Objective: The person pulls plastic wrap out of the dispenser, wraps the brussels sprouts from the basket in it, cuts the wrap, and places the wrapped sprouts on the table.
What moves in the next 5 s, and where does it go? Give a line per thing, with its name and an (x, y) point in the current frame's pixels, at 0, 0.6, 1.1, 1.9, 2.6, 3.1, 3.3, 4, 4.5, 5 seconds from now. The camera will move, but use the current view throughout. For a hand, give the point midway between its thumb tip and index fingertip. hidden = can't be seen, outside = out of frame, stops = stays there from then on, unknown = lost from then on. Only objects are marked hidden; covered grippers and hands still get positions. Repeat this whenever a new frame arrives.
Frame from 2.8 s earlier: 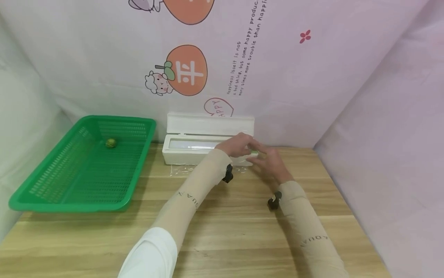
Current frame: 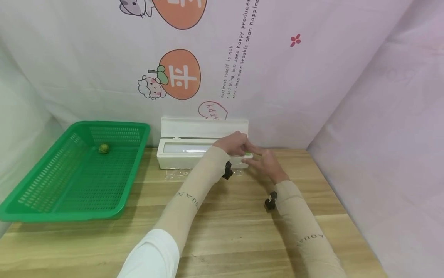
sheet of clear plastic wrap: (180, 174) (180, 174) (180, 174) (180, 174) (180, 174) (180, 174) (180, 174) (180, 174) (206, 171) (207, 172)
small green slide cutter: (248, 155) (248, 155) (233, 154) (178, 154) (161, 154) stops
left hand: (253, 154) (252, 154) (236, 154) (183, 154) (167, 153) (164, 149) (165, 146) (199, 167) (208, 174) (209, 172)
right hand: (248, 153) (247, 153) (249, 154) (249, 153) (249, 152) (250, 154) (253, 149) (225, 169) (215, 174) (213, 173)

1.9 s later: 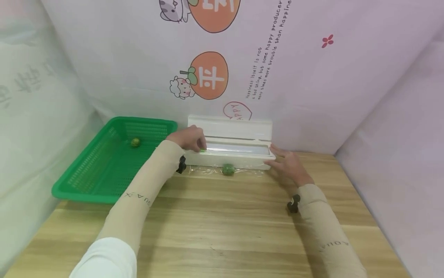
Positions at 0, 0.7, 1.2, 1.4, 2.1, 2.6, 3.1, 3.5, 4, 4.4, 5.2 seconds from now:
green brussels sprout: (228, 169) (228, 169) (228, 169) (228, 169) (228, 169) (229, 169) (228, 170) (229, 170) (231, 175) (230, 184) (227, 200)
sheet of clear plastic wrap: (226, 171) (226, 171) (226, 171) (226, 171) (226, 171) (228, 170) (228, 171) (229, 171) (231, 174) (232, 177) (227, 195)
small green slide cutter: (203, 151) (187, 150) stops
left hand: (207, 152) (192, 150) (190, 146) (191, 143) (222, 165) (230, 172) (231, 171) (231, 171) (234, 177) (234, 187) (228, 201)
right hand: (271, 155) (272, 154) (273, 156) (276, 151) (247, 169) (237, 173) (235, 172) (233, 171) (237, 176) (236, 187) (233, 200)

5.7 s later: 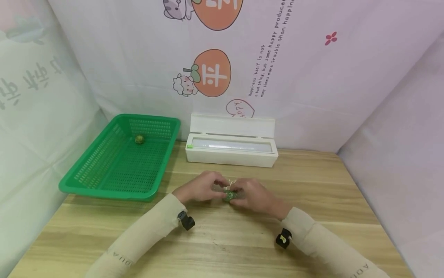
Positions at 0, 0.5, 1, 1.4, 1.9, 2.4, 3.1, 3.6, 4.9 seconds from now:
green brussels sprout: (229, 196) (229, 192) (230, 189) (232, 188) (231, 184) (231, 182) (230, 181) (232, 183) (217, 182)
sheet of clear plastic wrap: (229, 192) (229, 191) (230, 189) (230, 186) (231, 184) stops
left hand: (233, 192) (234, 194) (234, 189) (233, 185) (234, 186) (233, 181) (233, 183) (236, 185) (223, 184)
right hand: (234, 198) (234, 194) (235, 192) (235, 192) (236, 188) (236, 187) (236, 185) (237, 186) (256, 183)

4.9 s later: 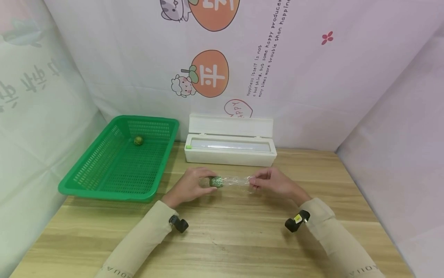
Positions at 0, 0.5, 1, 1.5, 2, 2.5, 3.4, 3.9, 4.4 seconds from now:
green brussels sprout: (216, 181) (225, 182) (234, 182) (230, 176) (227, 176) (233, 177) (247, 172) stops
sheet of clear plastic wrap: (228, 181) (229, 182) (235, 182) (231, 176) (226, 176) (226, 177) (232, 173) stops
left hand: (222, 184) (230, 184) (238, 184) (235, 178) (233, 177) (225, 174) (215, 181) stops
right hand: (255, 183) (245, 182) (232, 180) (237, 179) (235, 173) (240, 174) (257, 170) stops

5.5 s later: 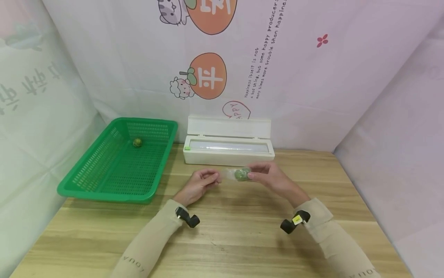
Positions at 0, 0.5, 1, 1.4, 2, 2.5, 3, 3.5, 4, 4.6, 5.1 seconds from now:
green brussels sprout: (241, 175) (236, 177) (245, 172) (240, 171) (229, 174) (221, 171) (215, 171) (214, 174) (219, 173) (223, 175) (225, 175)
sheet of clear plastic wrap: (235, 175) (236, 178) (245, 171) (240, 170) (230, 174) (224, 171) (222, 171) (219, 173) (221, 173) (224, 174) (226, 175)
left hand: (222, 174) (236, 176) (227, 167) (231, 170) (235, 176) (225, 173) (219, 174) (220, 176) (225, 174) (231, 176) (233, 177)
right hand: (250, 173) (245, 175) (253, 171) (249, 170) (239, 172) (241, 172) (240, 174) (237, 174) (231, 175) (234, 178) (232, 174)

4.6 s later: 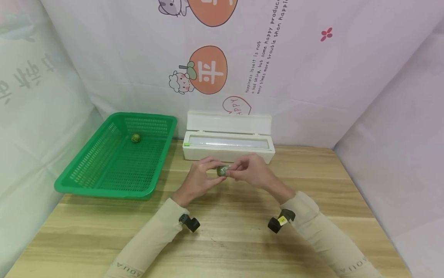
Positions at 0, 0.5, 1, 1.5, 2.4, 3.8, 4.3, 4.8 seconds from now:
green brussels sprout: (223, 171) (225, 172) (231, 174) (240, 175) (276, 177) stops
sheet of clear plastic wrap: (224, 171) (226, 172) (232, 173) (242, 175) (277, 177) stops
left hand: (231, 173) (233, 173) (237, 175) (243, 177) (278, 179) (260, 172) (235, 170) (210, 153)
right hand: (234, 174) (232, 171) (235, 173) (250, 170) (286, 174) (281, 165) (272, 150) (272, 146)

